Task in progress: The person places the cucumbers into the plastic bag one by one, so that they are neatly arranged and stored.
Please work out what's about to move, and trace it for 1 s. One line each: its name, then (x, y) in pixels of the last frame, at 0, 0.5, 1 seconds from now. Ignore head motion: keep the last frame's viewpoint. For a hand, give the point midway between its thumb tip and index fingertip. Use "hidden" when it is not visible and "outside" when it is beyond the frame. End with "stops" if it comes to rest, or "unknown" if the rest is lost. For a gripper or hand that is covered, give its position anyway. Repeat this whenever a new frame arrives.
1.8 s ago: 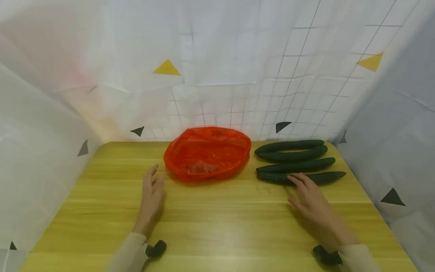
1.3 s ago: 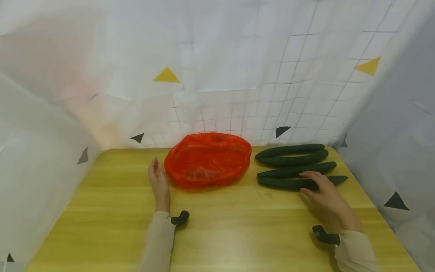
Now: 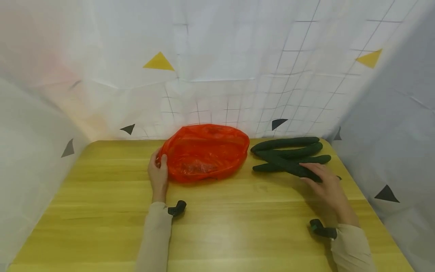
long green cucumber: (299, 169) (303, 153) (309, 138)
right hand: (306, 173) (314, 164) (314, 154)

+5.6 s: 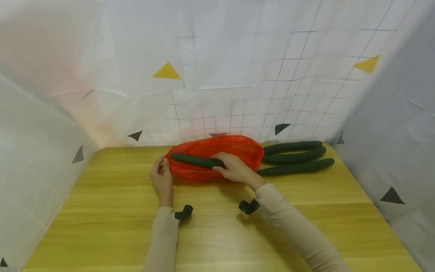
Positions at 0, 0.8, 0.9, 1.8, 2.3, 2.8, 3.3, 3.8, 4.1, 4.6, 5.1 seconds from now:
long green cucumber: (211, 163) (210, 166) (210, 166) (211, 170) (213, 171) (217, 172) stops
right hand: (216, 164) (215, 166) (214, 167) (215, 171) (218, 170) (251, 157) (297, 161) (299, 168) stops

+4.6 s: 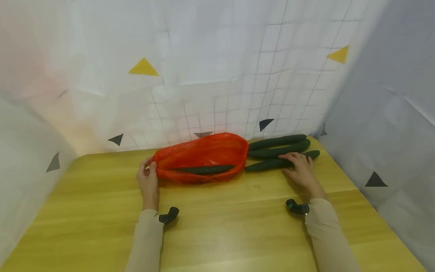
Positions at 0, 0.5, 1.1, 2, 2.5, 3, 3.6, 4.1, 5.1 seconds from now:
long green cucumber: (282, 162) (283, 163) (285, 157) (296, 137) (303, 125) (308, 119) (302, 117) (299, 117) (275, 122)
right hand: (285, 163) (285, 162) (290, 159) (301, 141) (303, 134) (303, 130) (296, 129) (293, 126) (271, 131)

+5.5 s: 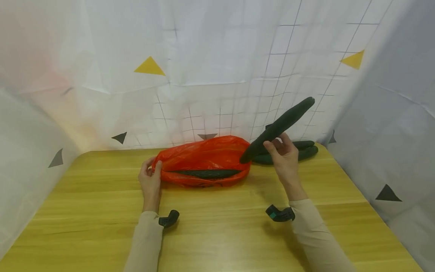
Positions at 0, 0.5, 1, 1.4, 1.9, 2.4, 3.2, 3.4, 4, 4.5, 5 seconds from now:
long green cucumber: (276, 129) (264, 134) (257, 137) (243, 142) (230, 146) (217, 152) (205, 158) (205, 160) (205, 163) stops
right hand: (271, 139) (261, 145) (256, 147) (246, 150) (235, 152) (225, 156) (213, 159) (212, 160) (210, 162) stops

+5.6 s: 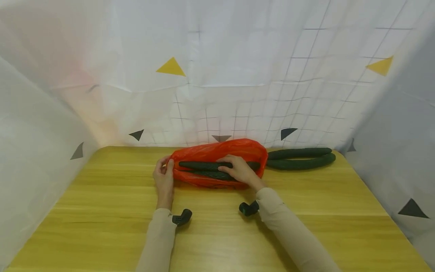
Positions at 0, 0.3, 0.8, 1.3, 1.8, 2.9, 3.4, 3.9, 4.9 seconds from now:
right hand: (222, 166) (222, 166) (221, 165) (223, 165) (226, 167) (235, 171) (246, 161) (267, 155) (291, 156)

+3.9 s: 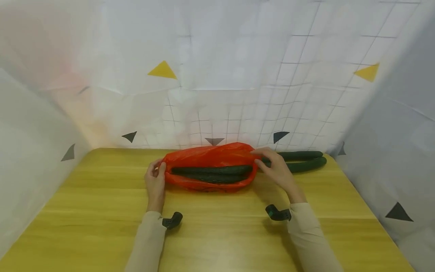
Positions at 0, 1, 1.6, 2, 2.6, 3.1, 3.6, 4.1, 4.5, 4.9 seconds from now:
curved green cucumber: (294, 167) (294, 167) (294, 167) (294, 167) (292, 169) (293, 168) (294, 166) (300, 152) (305, 144) (322, 138)
right hand: (257, 158) (282, 159) (286, 162) (286, 167) (289, 168) (290, 168) (293, 166) (303, 156) (308, 150) (319, 143)

